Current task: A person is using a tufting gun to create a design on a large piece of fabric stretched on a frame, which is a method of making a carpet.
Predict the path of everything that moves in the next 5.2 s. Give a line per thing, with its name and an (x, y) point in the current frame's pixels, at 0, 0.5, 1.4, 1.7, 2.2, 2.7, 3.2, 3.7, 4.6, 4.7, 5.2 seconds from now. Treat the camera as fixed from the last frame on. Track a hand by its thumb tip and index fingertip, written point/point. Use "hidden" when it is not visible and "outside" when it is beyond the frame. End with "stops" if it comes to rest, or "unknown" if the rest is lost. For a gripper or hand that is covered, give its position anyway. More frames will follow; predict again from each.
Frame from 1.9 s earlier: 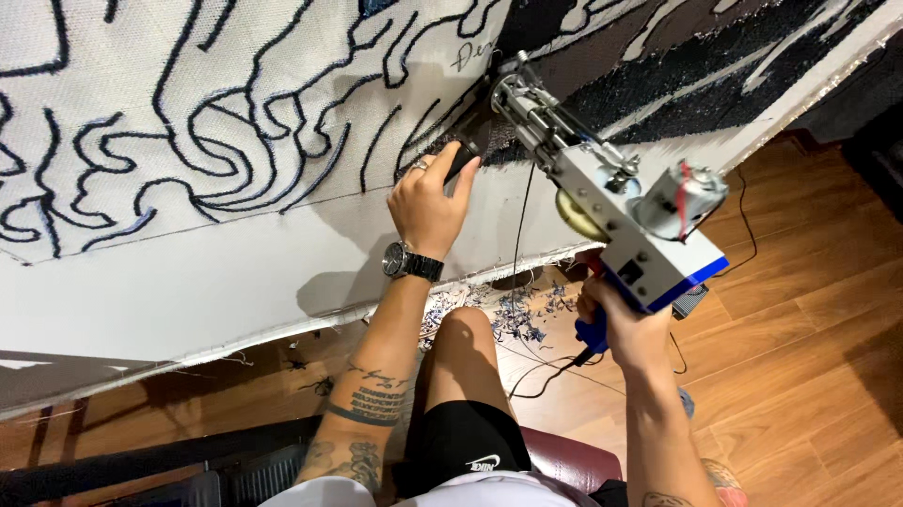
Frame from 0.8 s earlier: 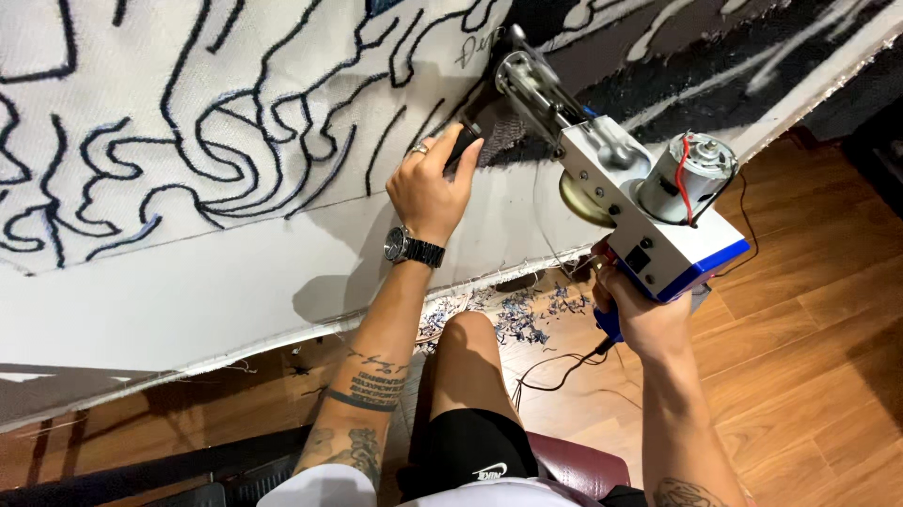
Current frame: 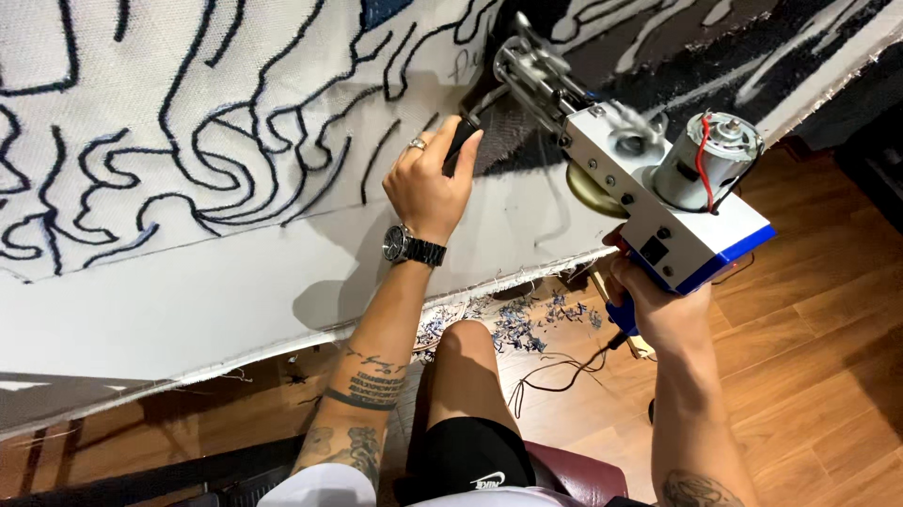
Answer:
white and blue tufting gun: (643, 186) (660, 167) (687, 154) (719, 181) (792, 235) (730, 260) (721, 258) (671, 270) (638, 238) (623, 228) (642, 214)
left hand: (480, 137)/(458, 119) (481, 124)/(458, 106) (495, 106)/(475, 89) (571, 151)/(568, 121) (628, 179)/(640, 178) (598, 228)/(597, 232) (587, 235)/(585, 234) (581, 227)/(570, 238) (557, 196)/(549, 188) (544, 191)/(531, 180) (499, 178)/(489, 180)
right hand: (614, 266)/(606, 250) (628, 249)/(623, 233) (649, 241)/(645, 205) (688, 274)/(687, 226) (764, 338)/(755, 318) (725, 361)/(729, 347) (721, 362)/(726, 330) (672, 361)/(676, 336) (631, 322)/(640, 362) (628, 314)/(637, 340) (604, 291)/(603, 272)

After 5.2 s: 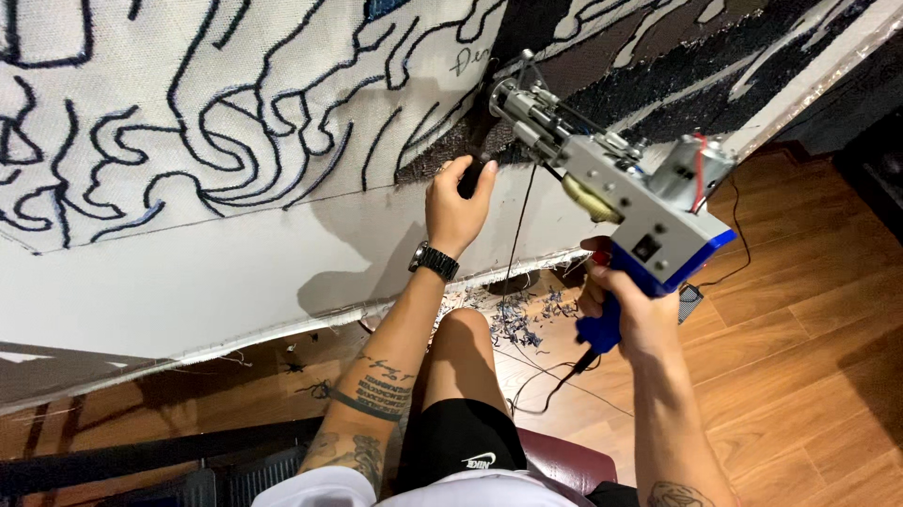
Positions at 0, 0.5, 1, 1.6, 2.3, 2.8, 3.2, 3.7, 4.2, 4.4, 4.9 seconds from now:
white and blue tufting gun: (624, 200) (617, 202) (601, 204) (608, 191) (622, 169) (630, 159) (637, 147) (648, 134) (673, 141) (713, 178) (756, 228)
left hand: (489, 166)/(481, 168) (482, 161)/(465, 156) (472, 157)/(459, 152) (473, 147)/(458, 141) (478, 130)/(460, 122) (479, 118)/(462, 110) (479, 106)/(460, 100) (487, 87)/(466, 79) (510, 102)/(492, 97) (553, 164)/(574, 129) (605, 191)/(613, 196)
right hand: (585, 272)/(585, 254) (587, 268)/(587, 262) (582, 275)/(578, 300) (584, 262)/(583, 280) (598, 255)/(590, 263) (603, 247)/(598, 242) (606, 240)/(600, 233) (613, 234)/(612, 214) (635, 231)/(636, 230) (682, 279)/(689, 260) (738, 332)/(734, 284)

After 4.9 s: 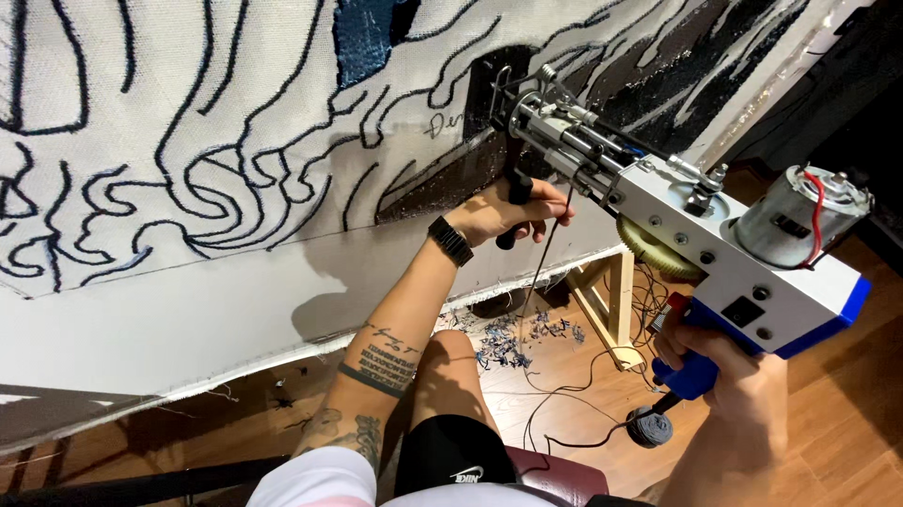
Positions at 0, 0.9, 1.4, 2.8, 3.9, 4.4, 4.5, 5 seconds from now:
white and blue tufting gun: (691, 237) (659, 245) (616, 272) (566, 230) (542, 229) (549, 215) (550, 216) (555, 204)
left hand: (562, 210)/(571, 214) (541, 235)/(549, 237) (525, 232)/(501, 245) (490, 206)/(473, 209) (438, 184)/(422, 175) (436, 182)/(420, 174) (436, 181)/(419, 172) (439, 169)/(421, 161)
right hand: (681, 330)/(675, 287) (660, 340)/(660, 314) (611, 364)/(611, 330) (552, 313)/(552, 329) (534, 285)/(544, 275) (535, 287)/(526, 277) (539, 283)/(529, 271) (538, 276)/(530, 291)

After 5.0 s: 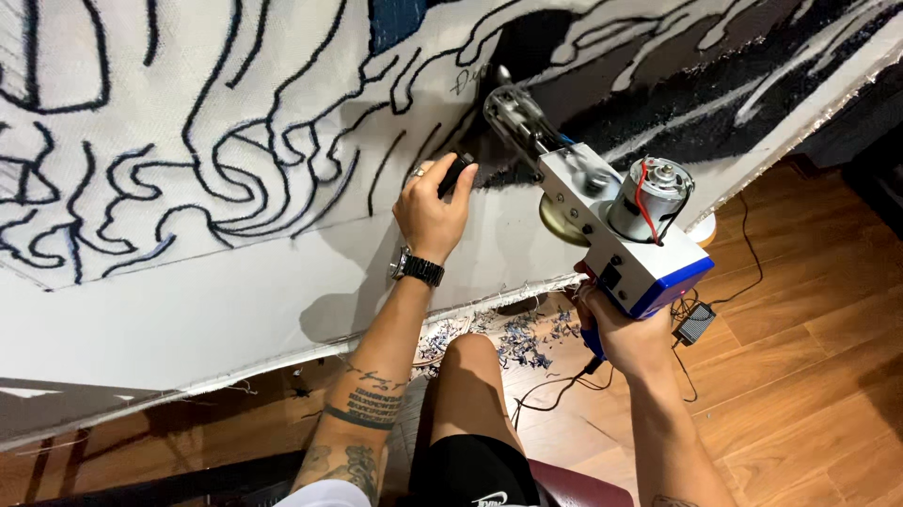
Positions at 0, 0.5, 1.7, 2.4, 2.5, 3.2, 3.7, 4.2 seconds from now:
white and blue tufting gun: (602, 211) (613, 197) (632, 168) (649, 160) (657, 166) (751, 265) (710, 267) (692, 245)
left hand: (473, 167)/(454, 158) (480, 156)/(458, 145) (484, 126)/(461, 114) (489, 116)/(467, 103) (497, 124)/(476, 111) (608, 209)/(613, 218) (586, 238)/(588, 244) (579, 226)/(584, 234)
right hand: (581, 291)/(572, 307) (593, 283)/(584, 296) (609, 265)/(598, 249) (621, 253)/(612, 238) (625, 255)/(619, 245) (739, 369)/(746, 335) (701, 371)/(709, 328) (690, 355)/(687, 319)

